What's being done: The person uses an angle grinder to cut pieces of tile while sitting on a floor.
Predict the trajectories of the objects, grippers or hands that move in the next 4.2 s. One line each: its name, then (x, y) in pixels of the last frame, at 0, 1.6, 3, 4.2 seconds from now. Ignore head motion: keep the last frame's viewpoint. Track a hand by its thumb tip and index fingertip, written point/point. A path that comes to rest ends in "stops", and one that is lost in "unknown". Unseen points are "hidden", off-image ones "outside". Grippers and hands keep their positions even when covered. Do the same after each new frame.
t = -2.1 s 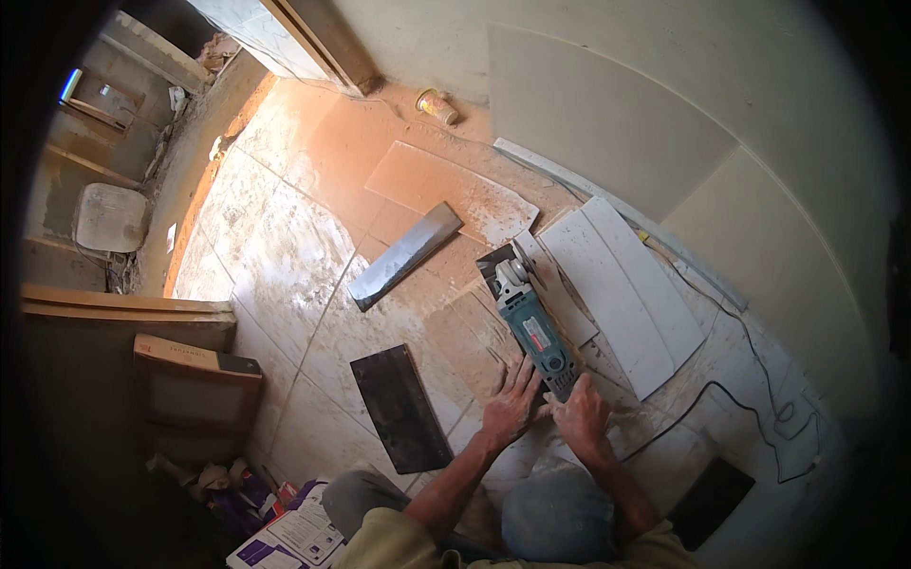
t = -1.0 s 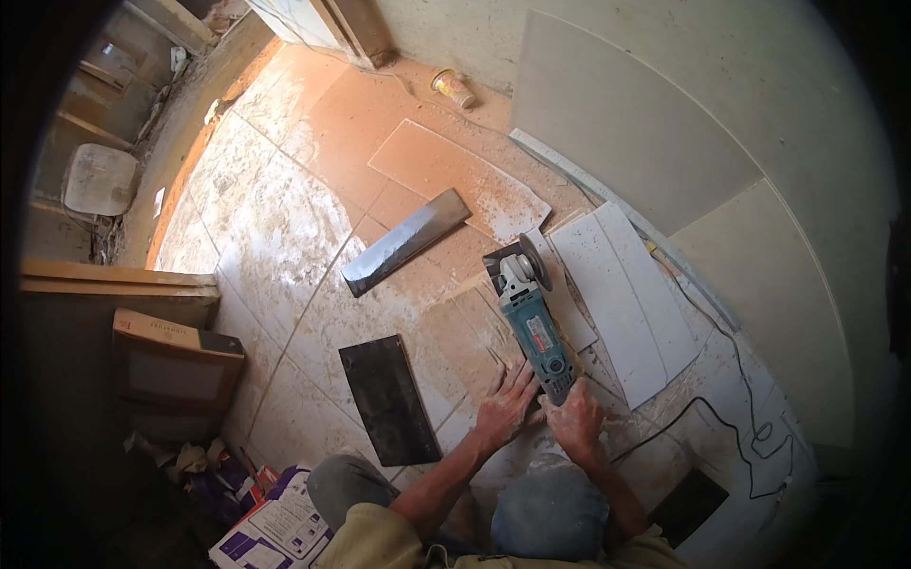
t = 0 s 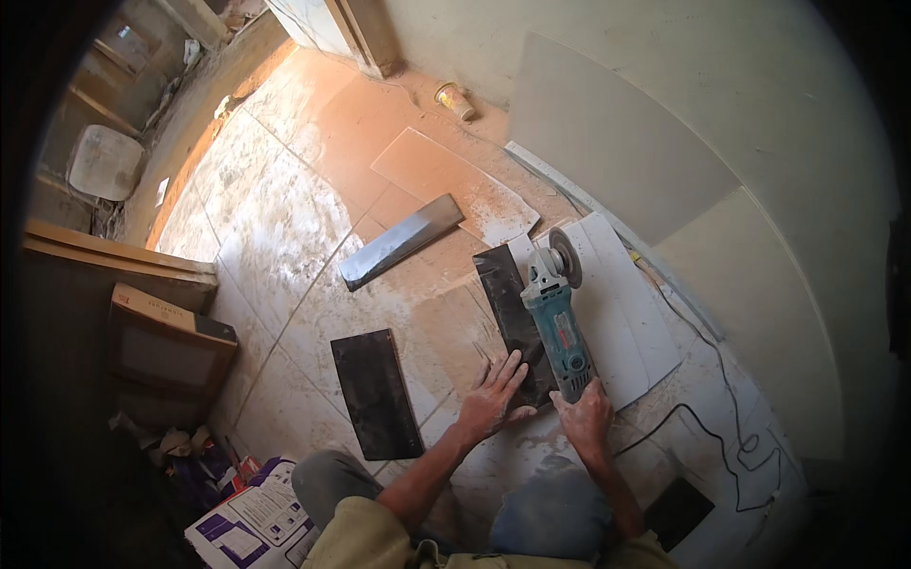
teal angle grinder: (557, 320) (560, 308) (667, 363) (671, 381)
narrow black tile strip: (514, 320) (514, 322) (398, 244) (394, 231)
left hand: (533, 409)/(523, 363) (537, 412)/(528, 360) (414, 218)/(392, 232) (399, 203)/(383, 193)
right hand: (554, 394)/(584, 387) (553, 383)/(583, 374) (632, 438)/(649, 427) (631, 456)/(653, 456)

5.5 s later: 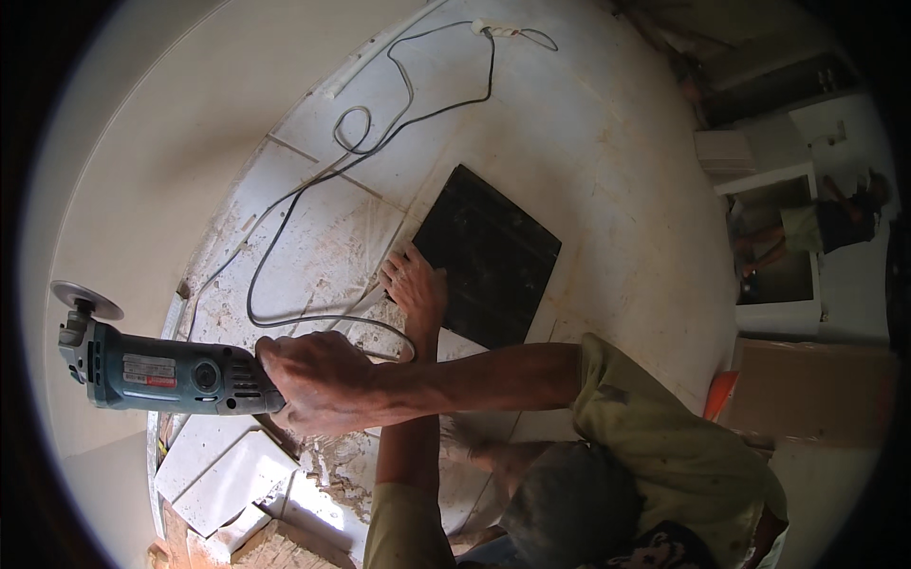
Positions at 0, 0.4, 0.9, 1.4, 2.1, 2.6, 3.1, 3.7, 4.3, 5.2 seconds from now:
teal angle grinder: (154, 371) (160, 333) (123, 309) (100, 196) (80, 410) (142, 436) (165, 449) (182, 460) (216, 505) outside
large square black tile: (481, 257) (481, 263) (420, 279) (374, 464) outside outside (264, 551) (264, 527) (268, 556) (264, 551)
left hand: (442, 271)/(408, 246) (432, 278)/(403, 269) (462, 327)/(455, 300) (372, 461)/(356, 426) outside outside outside outside (309, 564)/outside (328, 550)/(279, 555)
right hand: (293, 400)/(284, 364) (295, 380)/(291, 340) (256, 371)/(261, 324) (210, 290)/(225, 266) (228, 451)/(217, 436) (263, 472)/(238, 450) (279, 482)/(245, 459) (284, 487)/(250, 466) (291, 510)/(271, 489) (278, 555)/(259, 538)

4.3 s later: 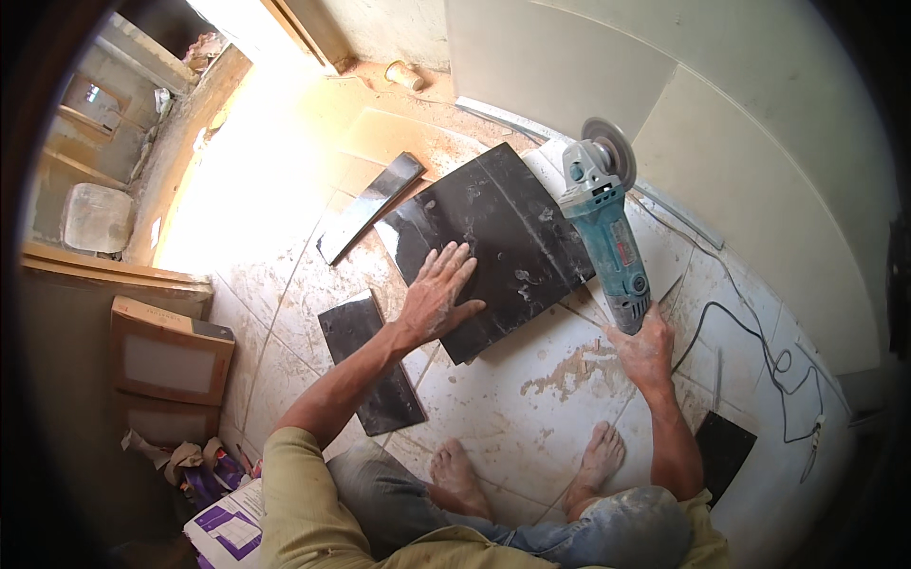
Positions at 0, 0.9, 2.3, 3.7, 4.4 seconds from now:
teal angle grinder: (608, 238) (476, 196) stops
left hand: (479, 304)/(471, 258) (489, 331)/(481, 266) (495, 328)/(477, 261) unknown
right hand: (611, 327)/(634, 314) (499, 270)/(528, 258) stops

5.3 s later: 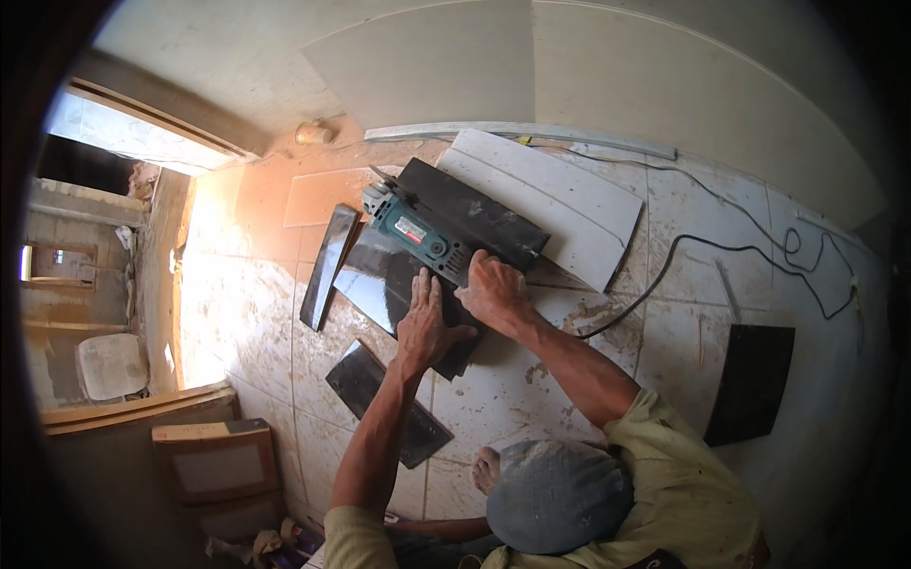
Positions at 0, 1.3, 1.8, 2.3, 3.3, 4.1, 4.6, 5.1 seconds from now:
teal angle grinder: (413, 233) (421, 239) (425, 242) (431, 249) (436, 250) (444, 256) (449, 257) (454, 260)
right hand: (461, 290)/(483, 268) (472, 299)/(492, 277) (476, 303)/(497, 280) (482, 309)/(503, 285) (489, 311)/(510, 288) (497, 317)/(518, 292) (499, 319)/(522, 296) (505, 324)/(527, 295)

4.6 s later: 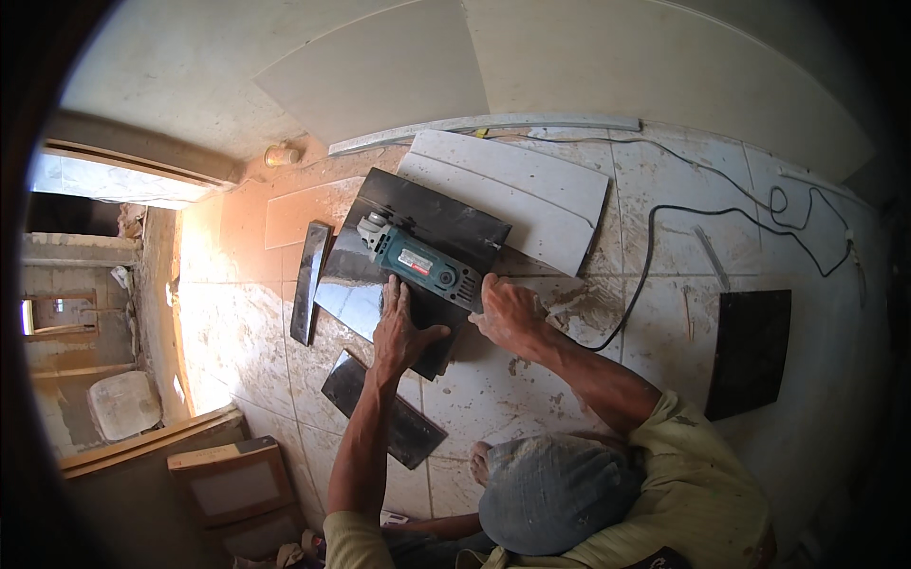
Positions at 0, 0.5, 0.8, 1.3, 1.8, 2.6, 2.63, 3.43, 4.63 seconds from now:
teal angle grinder: (417, 260) (422, 263) (424, 264) (429, 267) (432, 271) (438, 274) (438, 274) (446, 280) (460, 289)
right hand: (474, 315)/(495, 289) (481, 319)/(499, 288) (483, 320)/(502, 286) (490, 323)/(508, 296) (493, 327)/(513, 303) (502, 329)/(520, 303) unknown

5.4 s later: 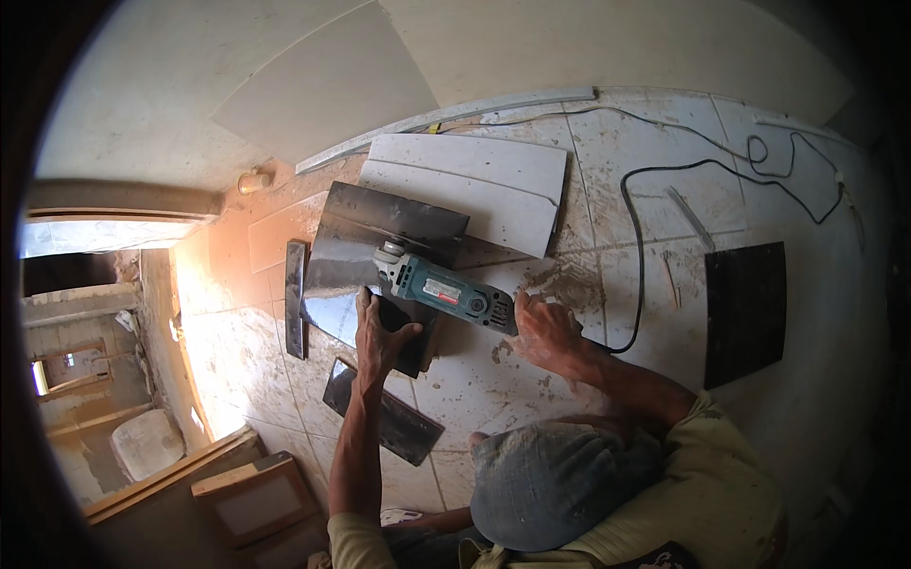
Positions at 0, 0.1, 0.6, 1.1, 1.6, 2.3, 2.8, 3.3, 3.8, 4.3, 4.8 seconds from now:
teal angle grinder: (440, 289) (440, 289) (447, 292) (451, 294) (453, 297) (460, 300) (465, 301) (472, 304) (494, 315) (548, 243) (463, 218)
right hand: (516, 338)/(526, 300) (517, 339)/(527, 304) (525, 339)/(533, 313) (527, 343)/(536, 314) (533, 345)/(541, 318) (538, 349)/(547, 320) (543, 352)/(552, 321) (553, 351)/(558, 325) (570, 361)/(580, 335) (600, 319)/(616, 297) (524, 286)/(543, 255)

